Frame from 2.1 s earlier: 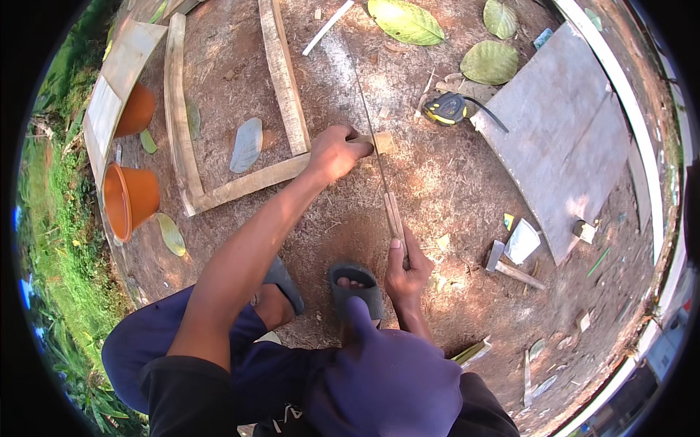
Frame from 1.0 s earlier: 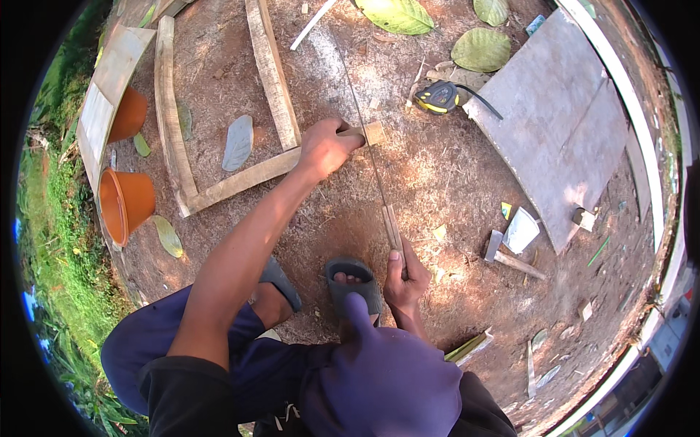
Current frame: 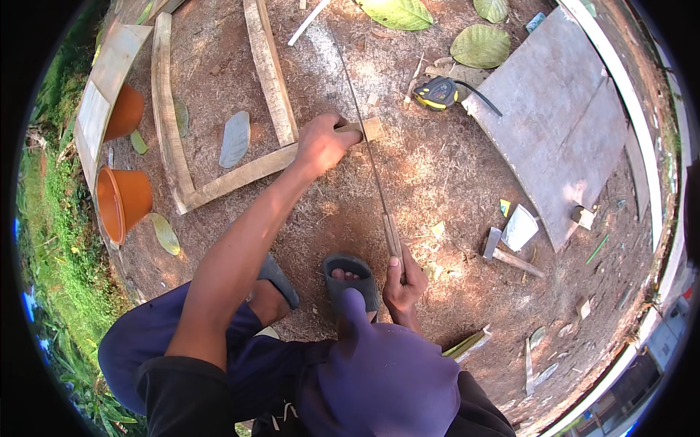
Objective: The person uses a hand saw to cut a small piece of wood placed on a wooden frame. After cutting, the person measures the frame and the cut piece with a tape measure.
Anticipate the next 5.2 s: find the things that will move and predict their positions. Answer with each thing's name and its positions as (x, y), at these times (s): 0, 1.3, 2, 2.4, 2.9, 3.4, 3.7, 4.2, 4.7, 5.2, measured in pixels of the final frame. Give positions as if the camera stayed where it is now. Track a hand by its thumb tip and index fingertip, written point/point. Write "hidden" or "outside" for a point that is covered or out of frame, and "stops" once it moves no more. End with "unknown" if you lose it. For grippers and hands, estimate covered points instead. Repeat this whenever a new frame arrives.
hand saw with wooden handle: (380, 191) (380, 184) (380, 183) (379, 184) (399, 192) (452, 201) (447, 188) (424, 158) (425, 171) (425, 171)
long wooden frame: (271, 79) (271, 74) (272, 73) (273, 77) (272, 74) (261, 73) (261, 73) (261, 73) (268, 13) (271, 29)
left hand: (360, 137)/(343, 130) (348, 145)/(340, 129) (354, 141)/(340, 124) (348, 141)/(338, 125) (353, 142)/(339, 123) (390, 224)/(394, 192) (391, 216)/(408, 186) (324, 136)/(303, 92) (298, 145)/(295, 104) (296, 149)/(305, 105)
right hand: (393, 259)/(403, 240) (394, 248)/(400, 229) (393, 253)/(401, 235) (394, 252)/(402, 235) (410, 269)/(422, 250) (453, 264)/(466, 248) (444, 253)/(460, 236) (444, 247)/(459, 232) (521, 263)/(535, 256) (570, 223)/(587, 224)

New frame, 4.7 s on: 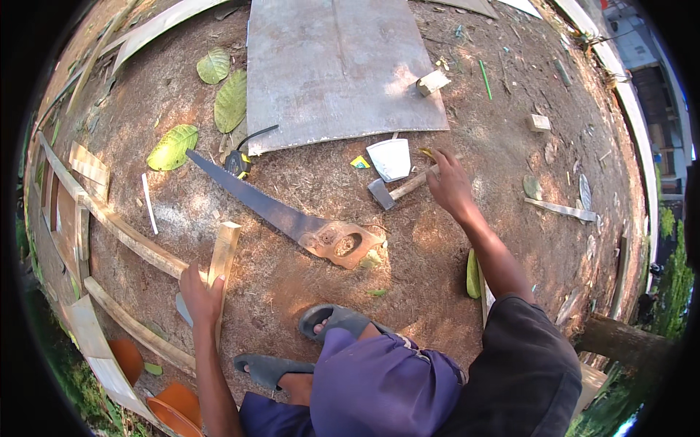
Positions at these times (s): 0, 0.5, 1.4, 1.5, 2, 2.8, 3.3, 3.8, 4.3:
long wooden frame: (126, 235) (138, 238) (135, 240) (141, 232) (148, 248) (138, 259) (143, 270) (151, 274) (145, 271)
small wooden block: (539, 122) (539, 122) (539, 122) (539, 122) (548, 120) (252, 268) (235, 258) (238, 261) (240, 262)
left hand: (219, 281)/(193, 261) (226, 282)/(201, 254) (221, 285)/(196, 255) (222, 284)/(198, 254) (228, 289)/(202, 259) (221, 287)/(200, 268) (230, 283)/(211, 267) (235, 275)/(216, 268) (238, 264)/(217, 256)
right hand: (431, 170)/(437, 151) (433, 97)/(449, 78) (509, 134)/(519, 127) (525, 136)/(537, 133) (530, 115)/(537, 113) (281, 280)/(270, 251) (258, 270)/(249, 241) (262, 274)/(253, 247) (268, 272)/(255, 246)

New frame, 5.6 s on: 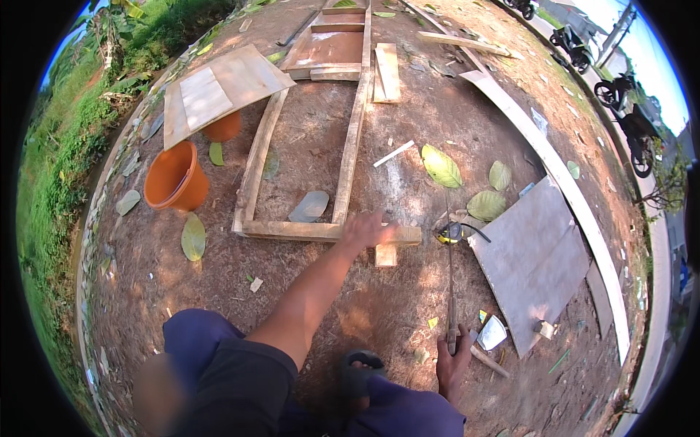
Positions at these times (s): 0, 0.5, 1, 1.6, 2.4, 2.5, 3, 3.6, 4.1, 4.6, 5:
hand saw with wooden handle: (452, 290) (436, 284) (414, 282) (417, 286) (417, 285) (416, 288) (413, 291) (413, 303) (413, 294) (413, 281) (414, 311)
long wooden frame: (349, 164) (349, 169) (348, 168) (347, 172) (351, 173) (352, 172) (349, 177) stops
left hand: (399, 222)/(381, 217) (387, 215)/(376, 220) (385, 214)/(373, 223) (389, 218)/(370, 240) (384, 216)/(373, 234) stops
right hand: (444, 338)/(458, 326) (436, 351)/(449, 335) (409, 349)/(425, 331) (406, 359)/(421, 334) (411, 351)/(422, 334) (411, 356)/(422, 339) (410, 351)/(421, 334) (409, 363)/(420, 347) (408, 352)/(420, 337) (407, 344)/(418, 329) (409, 370)/(421, 355)

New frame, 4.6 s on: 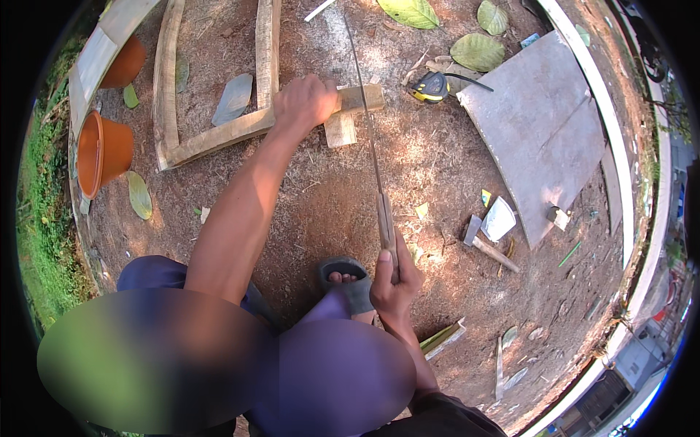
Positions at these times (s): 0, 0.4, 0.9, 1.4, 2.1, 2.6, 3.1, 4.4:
hand saw with wooden handle: (376, 169) (386, 210) (381, 191) (375, 157) (384, 216) (387, 221) (388, 230) (382, 188)
right hand: (384, 257)/(397, 232) (392, 289)/(406, 265) (389, 271)/(400, 248) (384, 246)/(396, 222) (392, 295)/(404, 273) (396, 294)/(406, 271) (396, 297)/(407, 274) (388, 264)/(400, 241)

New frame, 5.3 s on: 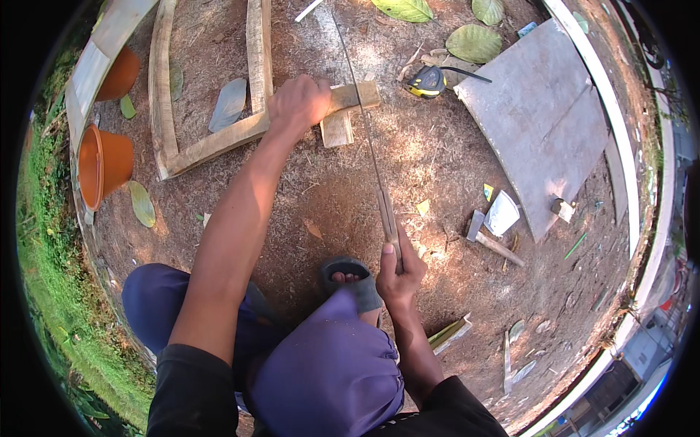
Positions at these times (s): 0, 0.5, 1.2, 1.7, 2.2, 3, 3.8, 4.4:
hand saw with wooden handle: (374, 164) (379, 189) (380, 184) (376, 166) (373, 153) (387, 226) (370, 145) (384, 211)
right hand: (389, 245)/(399, 221) (391, 265)/(402, 241) (390, 262)/(401, 237) (389, 248)/(398, 223) (385, 234)/(396, 210) (398, 294)/(409, 270) (382, 217)/(392, 193) (398, 278)/(407, 254)

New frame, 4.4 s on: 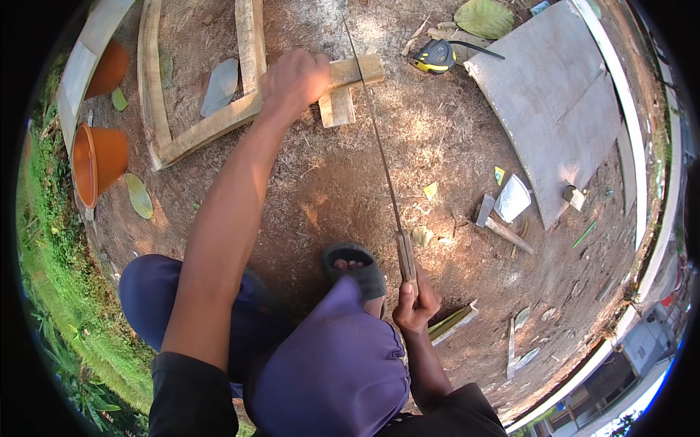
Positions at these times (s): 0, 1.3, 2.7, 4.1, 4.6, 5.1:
hand saw with wooden handle: (390, 194) (369, 92) (373, 87) (372, 119) (371, 109) (374, 97)
left hand: (317, 56)/(309, 83) (317, 54)/(310, 80) (320, 53)/(311, 72) (313, 52)/(301, 68) (317, 54)/(308, 78) (319, 56)/(310, 81)
right hand: (404, 267)/(414, 241) (386, 176)/(395, 152) (384, 165)/(395, 143) (381, 200)/(394, 174) (386, 192)/(395, 168) (387, 183)/(396, 159)

